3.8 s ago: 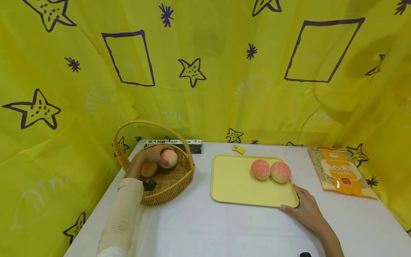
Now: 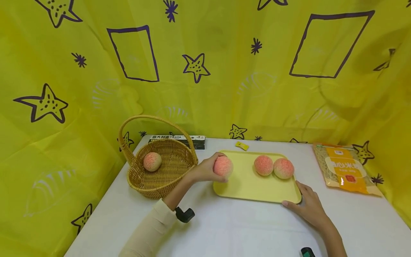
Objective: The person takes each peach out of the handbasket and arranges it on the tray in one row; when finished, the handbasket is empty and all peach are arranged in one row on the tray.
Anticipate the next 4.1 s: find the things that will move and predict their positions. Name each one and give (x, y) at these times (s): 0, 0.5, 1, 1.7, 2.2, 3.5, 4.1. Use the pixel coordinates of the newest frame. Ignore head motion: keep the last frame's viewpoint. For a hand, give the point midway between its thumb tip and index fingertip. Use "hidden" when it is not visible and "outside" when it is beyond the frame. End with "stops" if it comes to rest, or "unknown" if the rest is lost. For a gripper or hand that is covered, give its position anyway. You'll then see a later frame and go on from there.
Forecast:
pink and cream peach: (223, 167) (232, 168) (241, 165) (244, 163) stops
left hand: (229, 169) (239, 169) (247, 167) (250, 164) (249, 164) (250, 163) (247, 160)

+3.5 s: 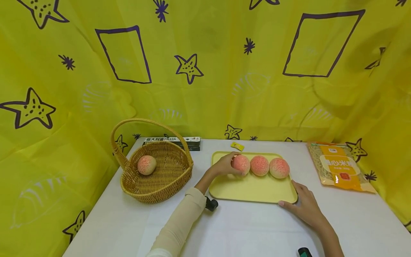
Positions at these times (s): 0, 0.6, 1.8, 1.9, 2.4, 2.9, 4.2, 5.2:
left hand: (246, 164) (242, 161) (206, 157) (201, 158) (161, 140) (152, 145) (153, 159) (154, 159)

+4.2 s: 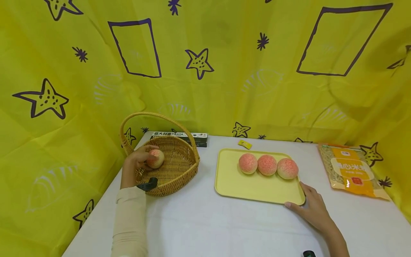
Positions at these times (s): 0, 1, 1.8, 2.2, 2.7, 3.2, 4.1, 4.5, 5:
pink and cream peach: (155, 158) (156, 159) (157, 159) (157, 157) (159, 152) (161, 150) (171, 160) (179, 164) (198, 168)
left hand: (160, 153) (161, 154) (162, 157) (163, 153) (165, 149) (166, 148) (179, 156) (188, 163) (207, 167)

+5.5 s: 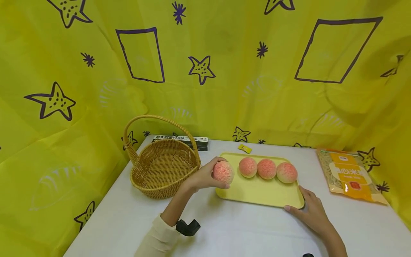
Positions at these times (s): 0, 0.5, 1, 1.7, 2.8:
pink and cream peach: (223, 173) (228, 170) (228, 167) stops
left hand: (231, 175) (235, 172) (234, 167) stops

